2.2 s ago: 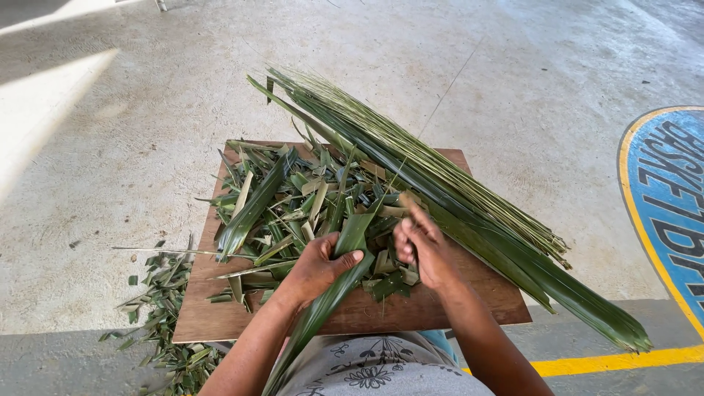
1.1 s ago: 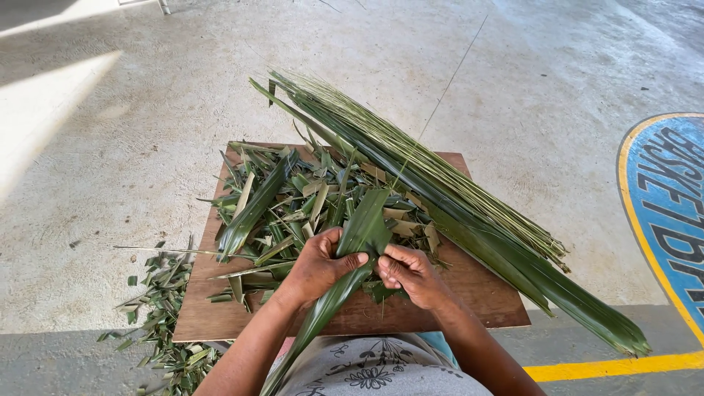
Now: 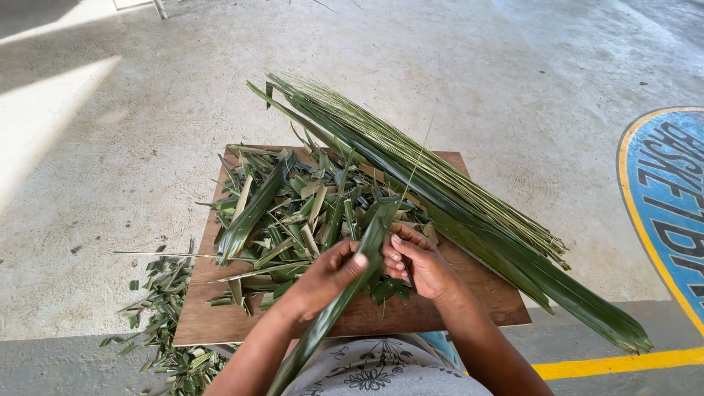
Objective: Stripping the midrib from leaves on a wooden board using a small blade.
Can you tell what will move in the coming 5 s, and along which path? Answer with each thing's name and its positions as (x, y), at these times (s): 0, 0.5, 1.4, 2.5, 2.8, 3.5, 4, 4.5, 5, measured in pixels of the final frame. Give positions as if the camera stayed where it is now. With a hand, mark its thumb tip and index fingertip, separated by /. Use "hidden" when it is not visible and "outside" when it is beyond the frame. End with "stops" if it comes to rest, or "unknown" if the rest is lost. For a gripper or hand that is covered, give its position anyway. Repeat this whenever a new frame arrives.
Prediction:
long green palm leaf with exposed midrib: (361, 262) (361, 271) (358, 265) (328, 269) (322, 267) (342, 254) (343, 246) (353, 246) (352, 253)
small dark-handled knife: (406, 262) (397, 252) (391, 245) (412, 224) (499, 277) (397, 234) (375, 243) (394, 269) (371, 249)
left hand: (368, 263)/(372, 260) (370, 278)/(376, 273) (372, 259)/(371, 267) (337, 265)/(336, 275) (330, 261)/(332, 268) (349, 250)/(345, 247) (351, 240)/(344, 235) (357, 249)/(348, 237) (362, 253)/(362, 259)
right hand: (396, 238)/(382, 230) (401, 250)/(386, 251) (393, 253)/(380, 237) (405, 233)/(407, 224) (507, 255)/(491, 234) (391, 245)/(404, 206) (385, 255)/(375, 237) (384, 243)/(376, 238) (378, 257)/(363, 254)

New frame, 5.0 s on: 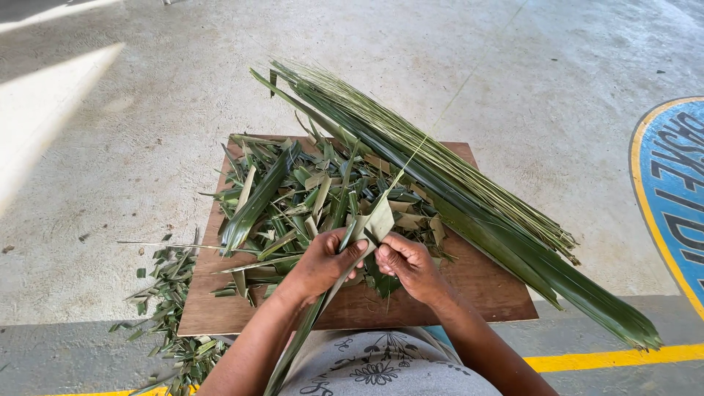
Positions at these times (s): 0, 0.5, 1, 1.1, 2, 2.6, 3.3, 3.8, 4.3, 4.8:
long green palm leaf with exposed midrib: (356, 246) (353, 253) (357, 256) (359, 257) (350, 264) (353, 262) (354, 249) (350, 266) (340, 273) (339, 281)
small dark-handled knife: (376, 242) (384, 244) (391, 247) (392, 248) hidden hidden hidden hidden (416, 203) (401, 216)
left hand: (367, 247)/(367, 252) (359, 242)/(366, 250) (362, 249)/(368, 260) (364, 251)/(369, 261) (358, 248)/(365, 262) (349, 235)/(369, 249) (359, 247)/(354, 238) (358, 264)/(356, 255) (350, 274)/(352, 257) (351, 289)/(353, 273)
right hand: (383, 250)/(367, 247) (383, 250)/(398, 203) (385, 251)/(398, 205) (384, 248)/(399, 203) (419, 212)/(421, 180) (385, 248)/(390, 250) (385, 246)/(374, 247) (388, 240)/(389, 212) (414, 213)/(419, 184) (395, 233)/(386, 213)

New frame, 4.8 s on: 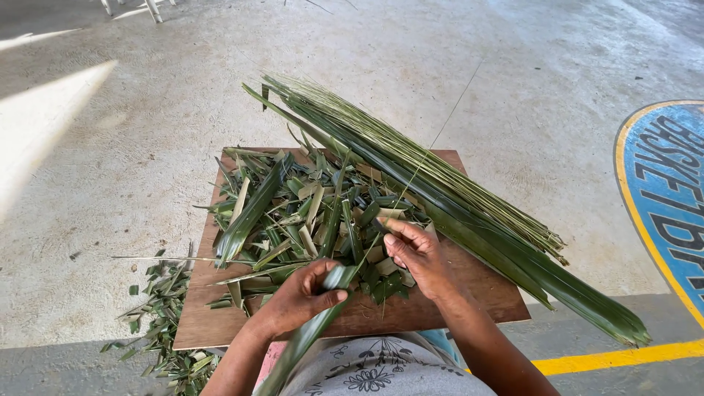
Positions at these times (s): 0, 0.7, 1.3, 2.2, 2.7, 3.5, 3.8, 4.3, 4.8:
long green palm leaf with exposed midrib: (334, 288) (334, 302) (341, 260) (333, 269) (341, 284) (324, 282) (341, 277) (346, 279) (337, 271)
small dark-handled knife: (393, 223) (374, 242) (369, 250) hidden hidden (408, 259) (369, 255) (368, 257) hidden
left hand: (347, 296)/(348, 280) (355, 282)/(357, 281) (344, 266)/(343, 259) (346, 270)/(342, 264) (354, 286)/(351, 277) (342, 280)/(338, 275) (357, 268)/(345, 241) (351, 263)/(352, 266) (347, 273)/(341, 268)
right hand: (388, 239)/(379, 220) (381, 256)/(371, 241) (369, 261)/(365, 235) (393, 242)/(398, 216) (389, 245)/(386, 229) (403, 237)/(402, 212) (371, 263)/(362, 247) (370, 268)/(362, 249) (389, 245)/(386, 222)

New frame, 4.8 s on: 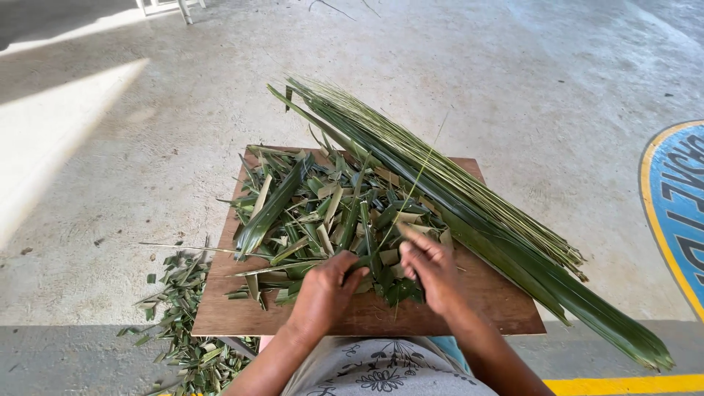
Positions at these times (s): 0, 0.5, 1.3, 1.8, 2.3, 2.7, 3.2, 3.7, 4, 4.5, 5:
long green palm leaf with exposed midrib: (354, 268) (368, 279) (366, 265) (371, 233) (380, 233) (387, 237) (384, 242) (358, 259) (373, 263) (368, 278) (366, 286)
small dark-handled knife: hidden hidden (408, 276) (400, 277) (408, 275) (413, 282) (414, 244) (432, 214) (431, 250) (417, 260) (417, 265)
left hand: (364, 271)/(358, 266) (368, 286)/(367, 280) (380, 268)/(378, 254) (360, 269)/(375, 236) (370, 273)/(383, 237) (376, 269)/(390, 242) (377, 270)/(392, 247) (363, 255)/(366, 238) (377, 256)/(379, 240) (480, 395)/(541, 334) unknown
right hand: (406, 247)/(404, 224) (396, 258)/(390, 245) (398, 255)/(387, 237) (391, 254)/(380, 241) (401, 249)/(391, 246) (405, 255)/(396, 233) (403, 246)/(419, 210) (437, 226)/(445, 194) (412, 250)/(407, 237) (397, 257)/(402, 261) (396, 260)/(393, 259)

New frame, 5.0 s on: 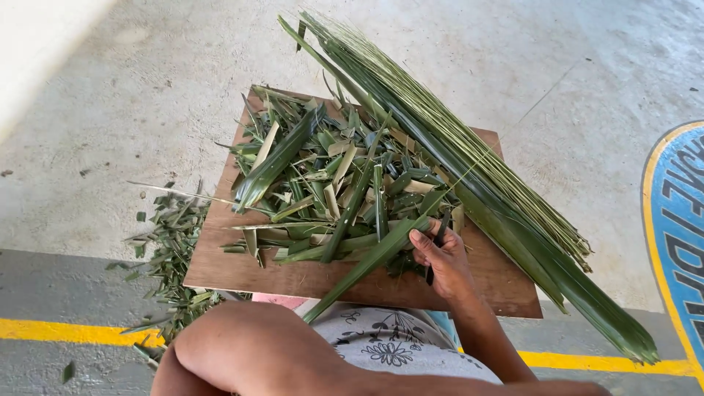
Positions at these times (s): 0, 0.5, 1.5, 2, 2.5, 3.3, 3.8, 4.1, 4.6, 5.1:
long green palm leaf with exposed midrib: (380, 255) (390, 243) (374, 221) (380, 225) (369, 238) (348, 229) (323, 229) (315, 234) (380, 242) (384, 245)
small dark-handled knife: (438, 240) (446, 236) (431, 222) (412, 222) (428, 219) (453, 215) (507, 236) (503, 245) (449, 237) (459, 229)
right hand: (416, 232)/(412, 230) (425, 227)/(427, 231) (437, 221)/(424, 196) (413, 228)/(404, 219) (419, 211)/(419, 186) (445, 213)/(459, 186) (494, 240)/(494, 225) (491, 242)/(486, 228) (423, 239)/(417, 228) (433, 228)/(426, 219)

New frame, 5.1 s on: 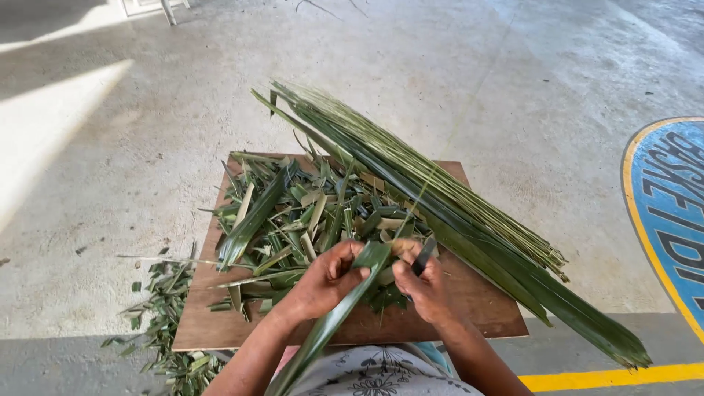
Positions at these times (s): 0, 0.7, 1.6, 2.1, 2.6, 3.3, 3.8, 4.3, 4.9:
long green palm leaf with exposed midrib: (356, 284) (356, 274) (352, 272) (340, 276) (362, 249) (354, 254) (352, 272) (346, 283) (354, 259)
small dark-handled knife: (422, 260) (405, 250) (391, 269) (394, 249) (396, 231) (384, 257) (386, 258) (393, 258) (401, 259)
left hand: (371, 276)/(372, 266) (361, 278)/(363, 262) (360, 266)/(357, 258) (354, 272)/(352, 264) (359, 275)/(363, 240) (360, 248)/(352, 249) (364, 263)/(367, 268) (365, 268)/(367, 275) (363, 262)/(354, 258)
right hand: (399, 261)/(392, 254) (383, 252)/(384, 245) (378, 272)/(377, 243) (393, 225)/(394, 199) (377, 239)/(372, 222) (385, 257)/(370, 238) (381, 262)/(380, 230) (401, 221)/(399, 197) (391, 236)/(380, 220)

